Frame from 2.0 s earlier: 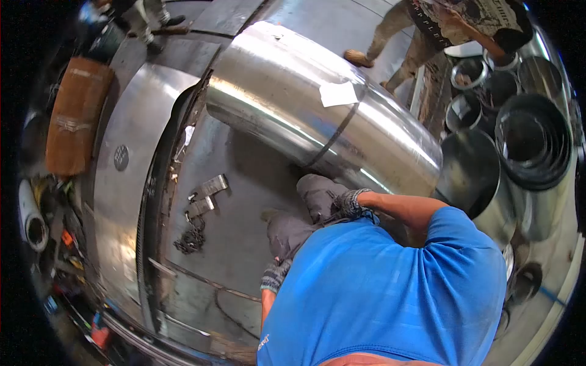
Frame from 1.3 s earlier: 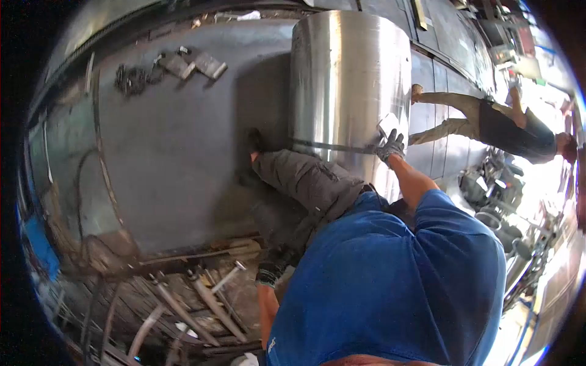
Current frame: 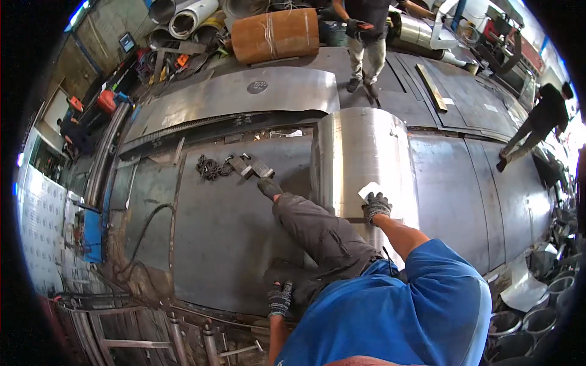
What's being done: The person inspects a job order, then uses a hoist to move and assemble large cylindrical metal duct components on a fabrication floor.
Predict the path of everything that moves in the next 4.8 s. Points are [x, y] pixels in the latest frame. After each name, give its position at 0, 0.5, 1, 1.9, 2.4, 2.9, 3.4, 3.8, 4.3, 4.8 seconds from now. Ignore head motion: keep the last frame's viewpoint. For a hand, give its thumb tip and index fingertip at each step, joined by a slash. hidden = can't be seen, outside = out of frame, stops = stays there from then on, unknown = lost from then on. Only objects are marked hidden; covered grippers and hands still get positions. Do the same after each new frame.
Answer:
white handwritten job order paper: [370, 192] [372, 192] [376, 200] [359, 192] [326, 203] [324, 210] [319, 200] [325, 179] stops
left hand: [291, 287]/[280, 282] [293, 270]/[283, 271] [292, 276]/[282, 275] [309, 246]/[303, 242] [310, 224]/[313, 217] [317, 224]/[309, 220] [316, 217]/[307, 215] [322, 195]/[320, 199] [324, 204]/[326, 213] [317, 207]/[316, 217]
right hand: [366, 207]/[372, 196] [373, 205]/[374, 199] [376, 201]/[385, 182] [365, 193]/[364, 194] [340, 203]/[333, 199] [340, 198]/[334, 201] [346, 193]/[342, 191] [342, 177]/[340, 188] [348, 170]/[342, 176] [347, 175]/[344, 180]

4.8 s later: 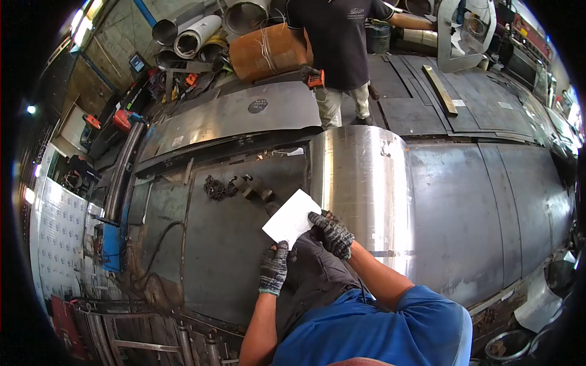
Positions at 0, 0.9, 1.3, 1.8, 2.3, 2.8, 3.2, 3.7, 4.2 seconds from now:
white handwritten job order paper: [292, 219] [285, 222] [285, 220] [281, 218] [263, 223] [256, 216] [253, 166] stops
left hand: [285, 245]/[287, 252] [282, 248]/[285, 256] [282, 245]/[288, 251] [277, 242]/[284, 250] [265, 244]/[272, 251] [259, 239]/[267, 243] [256, 235]/[266, 236] [292, 264]/[288, 259] [300, 279]/[293, 280]
right hand: [313, 214]/[311, 219] [309, 214]/[308, 223] [307, 214]/[306, 221] [311, 213]/[306, 215] [296, 205]/[293, 193] [296, 235]/[289, 226] [352, 227]/[355, 214] stops

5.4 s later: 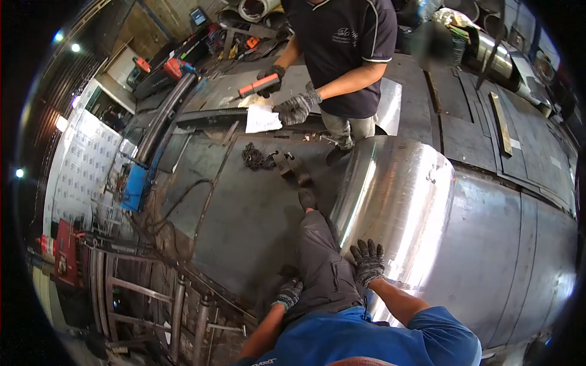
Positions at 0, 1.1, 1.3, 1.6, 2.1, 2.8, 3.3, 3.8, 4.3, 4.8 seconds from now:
white handwritten job order paper: [263, 119] [263, 119] [263, 119] [263, 119] [263, 119] [263, 119] [263, 119] [231, 208] [236, 209] [243, 206]
left hand: [302, 283]/[297, 280] [295, 267]/[292, 264] [300, 271]/[296, 269] [297, 279]/[291, 278] [293, 258]/[292, 252] [296, 226]/[304, 214] [273, 226]/[281, 210] [264, 208]/[272, 204] [258, 209]/[267, 206] [258, 213]/[269, 209]
right hand: [352, 263]/[355, 247] [341, 254]/[339, 241] [341, 254]/[340, 241] [350, 260]/[342, 248] [348, 257]/[342, 245] [341, 260]/[340, 246] [346, 261]/[347, 245] [341, 257]/[341, 243] [355, 249]/[363, 233] [356, 246]/[363, 231]

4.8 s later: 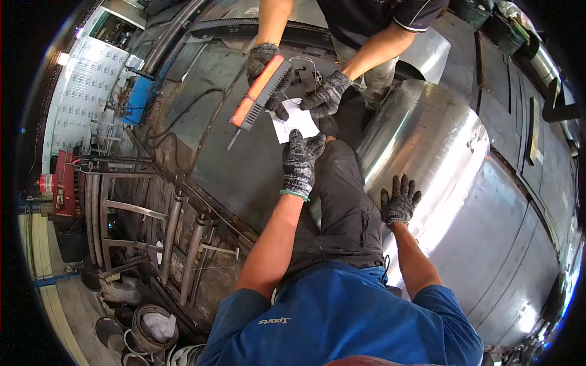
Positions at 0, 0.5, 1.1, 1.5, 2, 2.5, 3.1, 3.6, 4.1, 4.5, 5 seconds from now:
white handwritten job order paper: [295, 122] [293, 119] [285, 128] [291, 130] [313, 136] [166, 148] [101, 179] [103, 172] [249, 150] [336, 177] [355, 194]
left hand: [294, 132]/[306, 129] [296, 138]/[307, 133] [289, 159]/[290, 148] [292, 176]/[285, 163] [297, 164]/[304, 161] [152, 154]/[151, 157] [91, 183]/[90, 185] [92, 173]/[88, 174] [243, 168]/[236, 153] [323, 182]/[313, 179] [343, 198]/[335, 195]

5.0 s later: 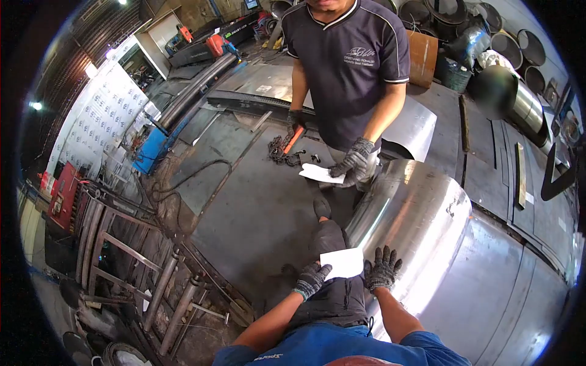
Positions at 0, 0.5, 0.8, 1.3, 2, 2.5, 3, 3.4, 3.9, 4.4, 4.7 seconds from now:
white handwritten job order paper: [342, 264] [337, 250] [325, 239] [320, 235] [302, 241] [298, 246] [298, 245] [299, 245] [300, 247] stops
left hand: [330, 267]/[324, 266] [323, 258]/[320, 257] [312, 248]/[309, 248] [305, 246]/[306, 243] [298, 254]/[297, 249] [293, 257]/[292, 252] [295, 260]/[292, 253] [294, 260]/[292, 254] [295, 262]/[293, 257] [296, 263]/[294, 257] [300, 263]/[296, 257]

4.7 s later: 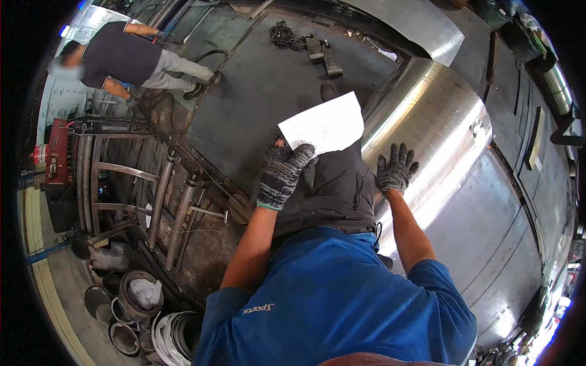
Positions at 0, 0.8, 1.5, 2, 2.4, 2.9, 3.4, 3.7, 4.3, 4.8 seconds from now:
white handwritten job order paper: [322, 125] [321, 121] [282, 133] [224, 117] [194, 112] [192, 117] [211, 98] [211, 98] hidden hidden
left hand: [310, 149]/[305, 141] [310, 148]/[304, 140] [278, 145]/[278, 140] [233, 132]/[231, 130] [202, 127]/[206, 124] [198, 124]/[201, 122] [208, 120]/[216, 117] [248, 136]/[259, 135] [291, 190]/[285, 186] [291, 191]/[286, 187]

